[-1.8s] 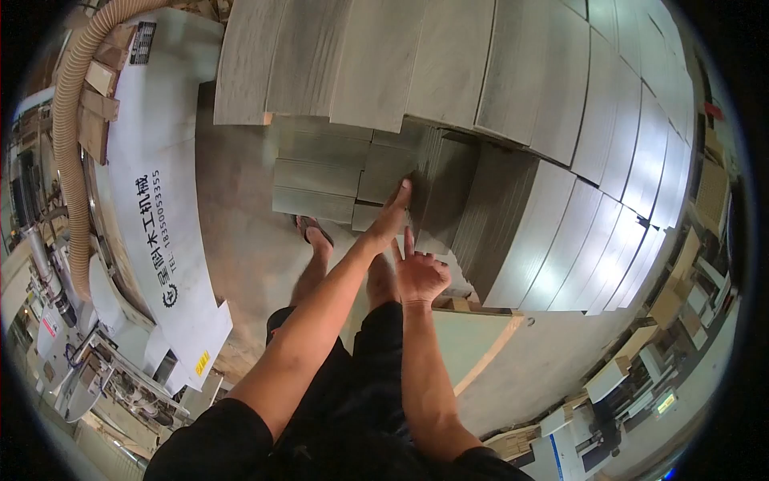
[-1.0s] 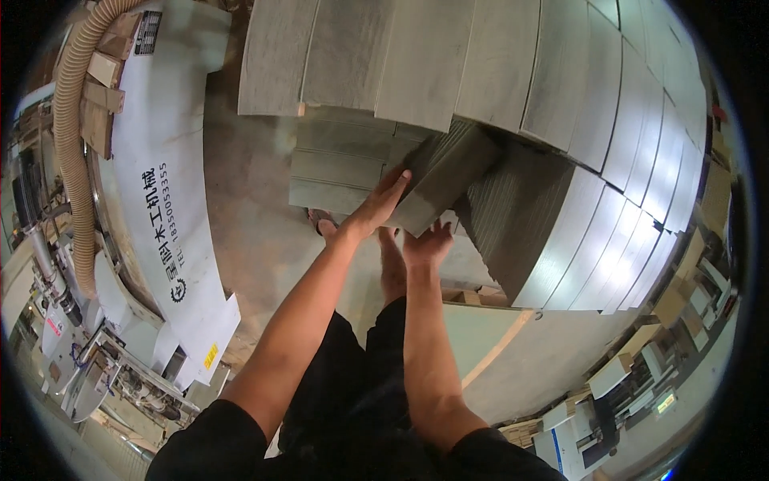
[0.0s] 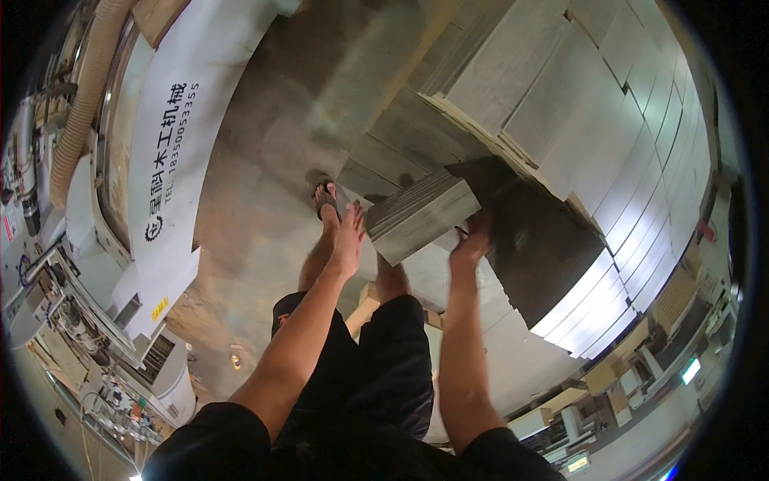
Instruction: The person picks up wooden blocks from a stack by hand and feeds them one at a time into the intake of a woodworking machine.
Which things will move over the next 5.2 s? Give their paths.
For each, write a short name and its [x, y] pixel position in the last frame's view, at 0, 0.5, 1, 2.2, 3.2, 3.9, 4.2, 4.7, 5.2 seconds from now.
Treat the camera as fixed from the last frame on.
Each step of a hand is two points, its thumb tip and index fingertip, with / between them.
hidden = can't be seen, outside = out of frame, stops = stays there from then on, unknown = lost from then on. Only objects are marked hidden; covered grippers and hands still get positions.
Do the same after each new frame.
bundle of grey wooden boards: [423, 216] [423, 214] [320, 331] [99, 312] [97, 303] [78, 319] [31, 339] hidden hidden
left hand: [349, 205]/[357, 202] [360, 216]/[379, 211] [243, 340]/[277, 322] [90, 345]/[103, 324] [95, 327]/[107, 312] [78, 344]/[73, 316] [38, 369]/[26, 338] unknown
right hand: [483, 212]/[475, 204] [466, 173]/[455, 167] [359, 299]/[349, 281] [73, 288]/[85, 295] [85, 325]/[100, 304] [66, 337]/[72, 313] unknown

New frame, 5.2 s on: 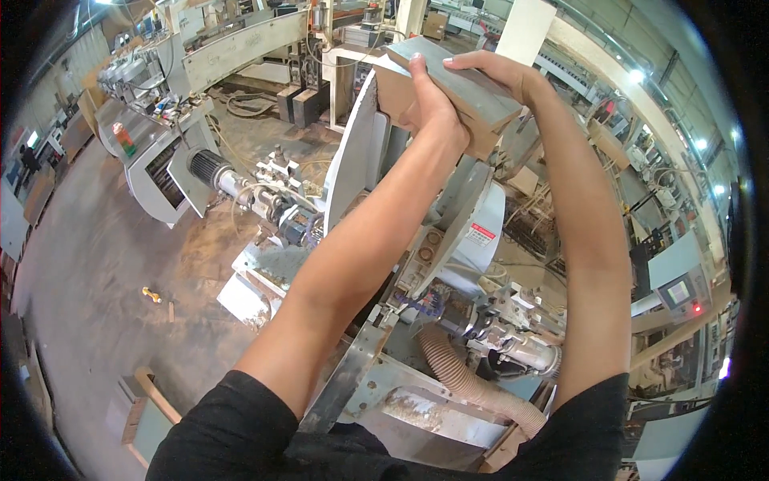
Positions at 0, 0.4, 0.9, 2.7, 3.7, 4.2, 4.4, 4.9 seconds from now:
bundle of grey wooden boards: [454, 96] [454, 107] [449, 111] [418, 188] [410, 201] stops
left hand: [414, 58]/[436, 79] [417, 66]/[435, 97] [409, 87]/[436, 109] [221, 399]/[233, 399] [229, 460]/[235, 460] [240, 421]/[242, 425] [240, 408]/[243, 409] [290, 421]/[282, 414]
right hand: [449, 66]/[443, 75] [448, 104]/[440, 63] [463, 99]/[448, 62] [440, 160]/[435, 141] [379, 191]/[387, 186] [431, 457]/[442, 453] outside outside

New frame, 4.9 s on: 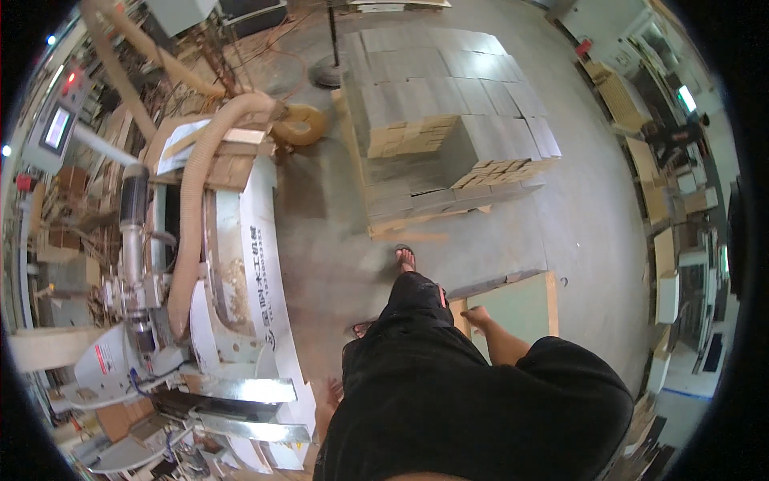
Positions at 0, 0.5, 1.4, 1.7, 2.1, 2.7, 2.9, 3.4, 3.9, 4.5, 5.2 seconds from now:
bundle of grey wooden boards: [478, 142] [478, 142] [467, 148] [471, 145] [466, 164] [470, 179] [455, 174] [378, 270] [330, 409] [249, 456] [75, 444]
left hand: [326, 378]/[336, 378] [401, 203]/[390, 224] [466, 147]/[449, 152] [469, 151]/[452, 155] [467, 162]/[450, 165] [469, 179]/[451, 184] [453, 174]/[432, 180] [368, 270]/[353, 269] [322, 412]/[312, 400] [243, 464]/[243, 451] unknown
right hand: [460, 317]/[466, 317] [482, 207]/[487, 205] [478, 188]/[463, 187] [498, 179]/[480, 176] [479, 199]/[466, 204] [484, 175]/[460, 184] [466, 165]/[444, 180] [371, 238]/[359, 257] [302, 394]/[313, 405] [227, 437]/[249, 441] unknown

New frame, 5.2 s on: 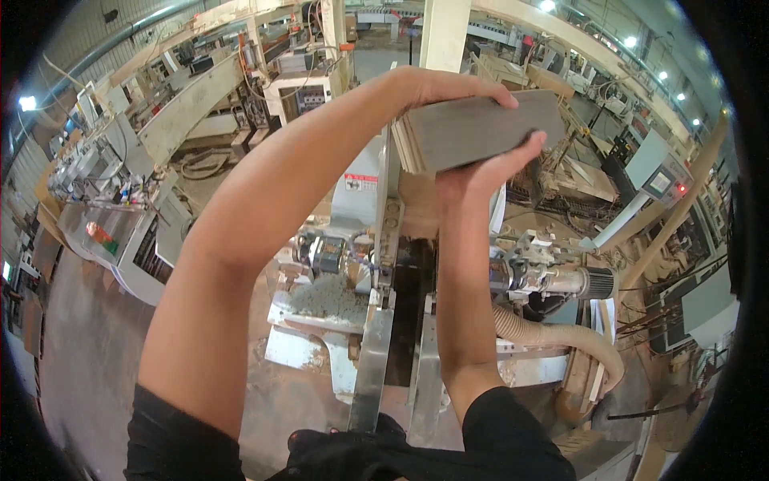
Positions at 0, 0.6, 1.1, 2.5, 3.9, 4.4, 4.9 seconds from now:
bundle of grey wooden boards: [478, 132] [453, 100] [446, 103] [445, 124] [424, 139] stops
left hand: [516, 115]/[495, 135] [469, 73]/[466, 85] [471, 76]/[460, 91] [458, 105]/[432, 96] [287, 470]/[288, 475] [269, 447]/[271, 447] [285, 464]/[288, 462]
right hand: [542, 146]/[493, 104] [501, 97]/[473, 105] [495, 94]/[473, 112] [488, 106]/[449, 112] [486, 105]/[505, 107] [422, 143]/[422, 144] [463, 426]/[464, 423]

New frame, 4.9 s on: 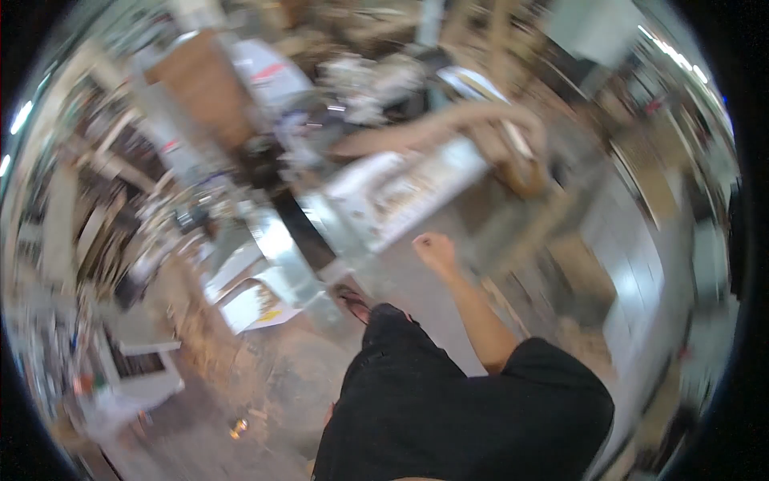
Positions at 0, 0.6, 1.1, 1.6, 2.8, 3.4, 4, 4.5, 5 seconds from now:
bundle of grey wooden boards: hidden [581, 325] [581, 325] [566, 331] [571, 324] [560, 338] [475, 334] [386, 288] [355, 264]
left hand: [332, 404]/[335, 401] [375, 367]/[372, 366] [477, 338]/[466, 338] [520, 344]/[512, 347] [579, 315]/[566, 313] [562, 333]/[542, 325] [465, 322]/[444, 319] [373, 274]/[360, 279] [351, 239]/[359, 246]
right hand: [416, 241]/[417, 240] [496, 396]/[492, 402] [562, 365]/[556, 365] [553, 347]/[546, 341] [574, 334]/[565, 327] [575, 332]/[558, 325] [491, 310]/[466, 313] [399, 263]/[372, 276] [374, 249]/[345, 249]

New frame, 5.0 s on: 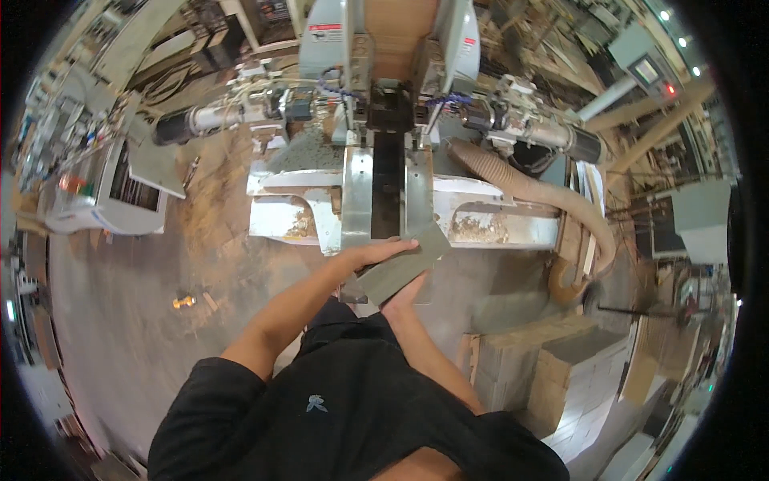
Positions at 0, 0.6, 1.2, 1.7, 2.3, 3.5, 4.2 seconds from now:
bundle of grey wooden boards: [402, 263] [370, 243] [390, 249] stops
left hand: [417, 242]/[413, 246] [381, 218]/[379, 229] [503, 287]/[508, 259] [485, 334]/[462, 324] [531, 377]/[521, 365] [529, 408]/[516, 414] [533, 418]/[523, 424]
right hand: [427, 261]/[401, 242] [400, 263]/[379, 247] [458, 380]/[445, 368] [491, 424]/[483, 413] [503, 449]/[496, 440] [504, 425]/[499, 420] [525, 431]/[522, 420]

